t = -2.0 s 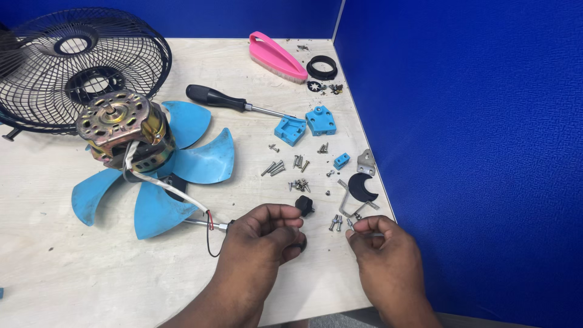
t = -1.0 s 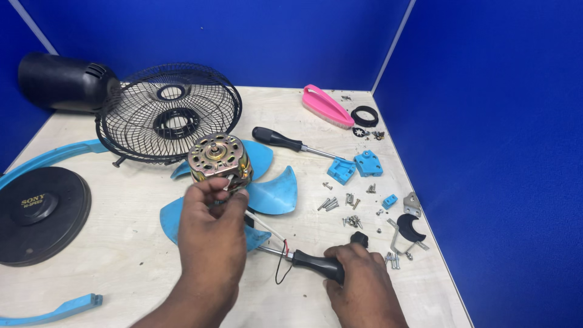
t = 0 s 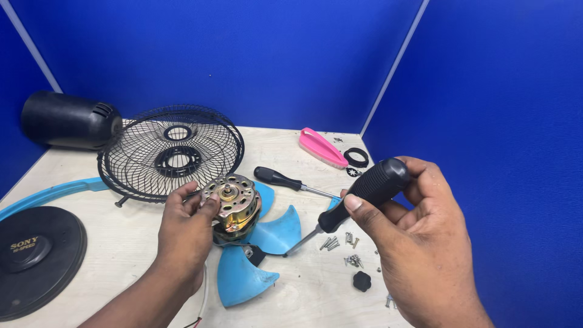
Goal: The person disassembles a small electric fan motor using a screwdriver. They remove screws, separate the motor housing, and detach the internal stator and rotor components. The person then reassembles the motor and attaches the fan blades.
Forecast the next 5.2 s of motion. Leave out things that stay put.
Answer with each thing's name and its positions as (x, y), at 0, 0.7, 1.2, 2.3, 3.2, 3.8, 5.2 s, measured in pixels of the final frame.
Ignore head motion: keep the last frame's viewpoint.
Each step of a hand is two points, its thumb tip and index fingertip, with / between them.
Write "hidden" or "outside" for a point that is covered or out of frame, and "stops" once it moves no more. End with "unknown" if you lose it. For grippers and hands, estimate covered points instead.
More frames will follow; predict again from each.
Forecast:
black-handled screwdriver: (344, 210) (272, 178) (256, 165) (234, 141) (227, 142) (235, 140) (217, 147)
left hand: (214, 194)/(197, 188) (190, 213)/(192, 209) (230, 237)/(236, 249) (232, 232)/(241, 232) (231, 235)/(242, 236) (232, 235)/(242, 236) (234, 239)/(239, 239)
right hand: (358, 200)/(380, 170) (292, 179)/(310, 134) (273, 164)/(288, 99) (234, 144)/(246, 89) (234, 129)/(227, 90) (262, 124)/(239, 86) (223, 140)/(216, 108)

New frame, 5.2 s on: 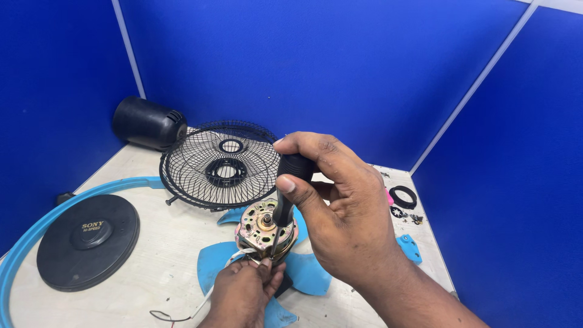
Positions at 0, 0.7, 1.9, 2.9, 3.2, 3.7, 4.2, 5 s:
right hand: (280, 179)/(279, 150) (295, 176)/(288, 134) (294, 172)/(295, 139) (275, 172)/(299, 151) (270, 175)/(299, 140) (279, 170)/(298, 143) (296, 165)/(299, 138) (301, 168)/(303, 142)

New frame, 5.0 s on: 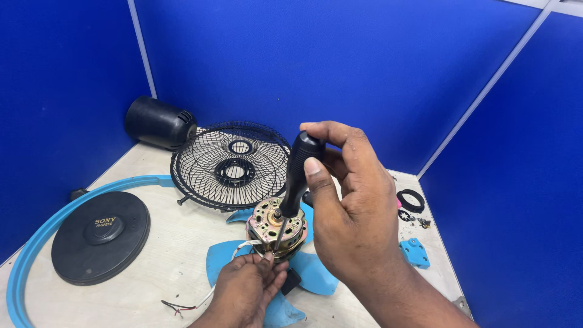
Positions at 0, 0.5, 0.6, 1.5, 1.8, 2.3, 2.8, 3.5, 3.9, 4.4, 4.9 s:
left hand: (268, 256)/(272, 259) (267, 256)/(271, 259) (267, 255)/(270, 259) (266, 255)/(260, 259) (267, 255)/(263, 259) (267, 254)/(263, 259) (267, 256)/(260, 262) (268, 256)/(258, 261) (268, 255)/(264, 259) (266, 256)/(265, 262) (260, 268)/(268, 263)
right hand: (307, 166)/(310, 139) (314, 164)/(314, 131) (317, 163)/(309, 135) (303, 166)/(309, 136) (289, 160)/(296, 125) (282, 166)/(299, 132) (300, 157)/(306, 124) (306, 152)/(310, 117) (305, 153)/(311, 126) (282, 172)/(308, 133) (287, 169)/(313, 134)

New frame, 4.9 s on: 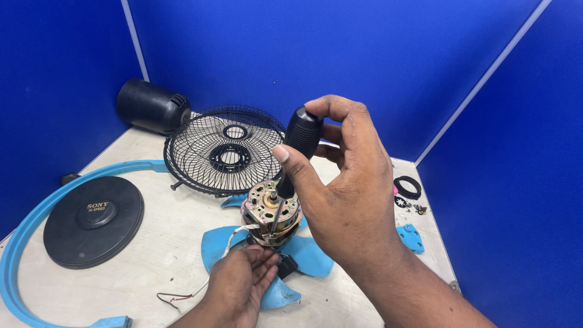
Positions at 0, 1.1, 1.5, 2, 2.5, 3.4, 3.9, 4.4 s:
black-handled screwdriver: (289, 179) (294, 186) (290, 194) (289, 198) (333, 189) (340, 226) (322, 227) (323, 228)
silver bolt: hidden (274, 238) (274, 238) (275, 240) (275, 240) (284, 286) (266, 289) (270, 289)
left hand: (256, 252)/(264, 247) (244, 279)/(243, 272) (228, 303)/(223, 292) outside (259, 298)/(266, 322) (213, 288)/(210, 298) (217, 282)/(211, 279) (219, 275)/(216, 273)
right hand: (281, 149)/(308, 113) (291, 165)/(319, 120) (293, 165)/(328, 120) (299, 165)/(340, 127) (362, 168)/(405, 136) (353, 189)/(401, 148) (330, 191)/(375, 144) (330, 191)/(374, 150)

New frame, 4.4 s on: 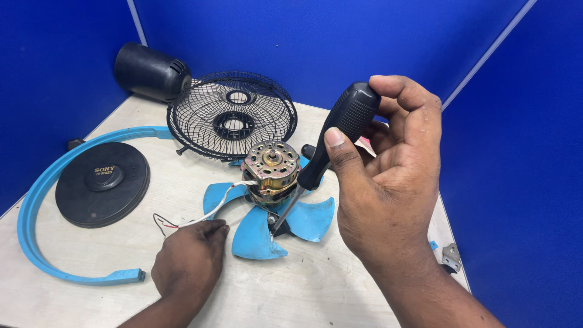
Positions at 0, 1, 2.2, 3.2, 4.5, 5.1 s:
black-handled screwdriver: (321, 159) (331, 199) (348, 279) stops
silver bolt: (271, 238) (284, 253) (278, 198) (291, 178) (299, 190) (297, 197)
small metal nut: hidden hidden (274, 196) (281, 177) (293, 188) (292, 191)
left hand: (224, 230)/(221, 230) (250, 224)/(255, 230) (277, 200)/(285, 200) (269, 183)/(279, 175) (286, 187)/(296, 185) (287, 190)/(293, 190)
right hand: (330, 134)/(377, 88) (352, 165)/(378, 145) (285, 199)/(279, 196) (303, 178)/(298, 172) (316, 169)/(313, 202) (345, 158)/(311, 197)

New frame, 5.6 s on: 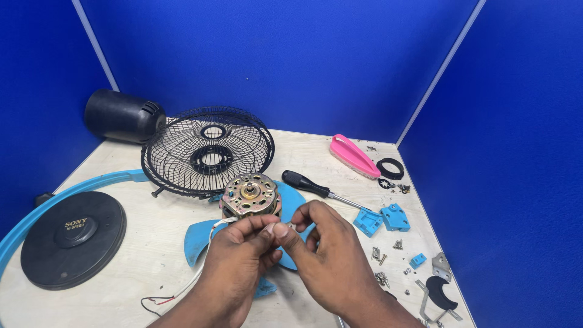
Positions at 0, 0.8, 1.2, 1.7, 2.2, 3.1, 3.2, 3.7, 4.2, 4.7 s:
silver bolt: (285, 227) (278, 228) (282, 225) (290, 227) (298, 234) (323, 268) (328, 275) (425, 327) (434, 327) hidden
small metal nut: (276, 225) (275, 225) (281, 227) (288, 230) (296, 233) (322, 266) (326, 273) outside outside hidden
left hand: (271, 226)/(278, 226) (264, 220)/(275, 217) (275, 214)/(276, 228) (282, 222)/(282, 242) (299, 244)/(290, 255) (300, 240)/(317, 258) (307, 246)/(324, 262) (366, 290)/(373, 299) (385, 300)/(391, 308) (307, 229)/(306, 231)
right hand: (276, 229)/(295, 226) (286, 238)/(290, 236) (289, 227)/(288, 237) (297, 231)/(297, 241) (304, 236)/(300, 250) (329, 270)/(328, 289) (331, 273)/(332, 294) (424, 317)/(425, 320) (443, 325)/outside (355, 270)/(358, 278)

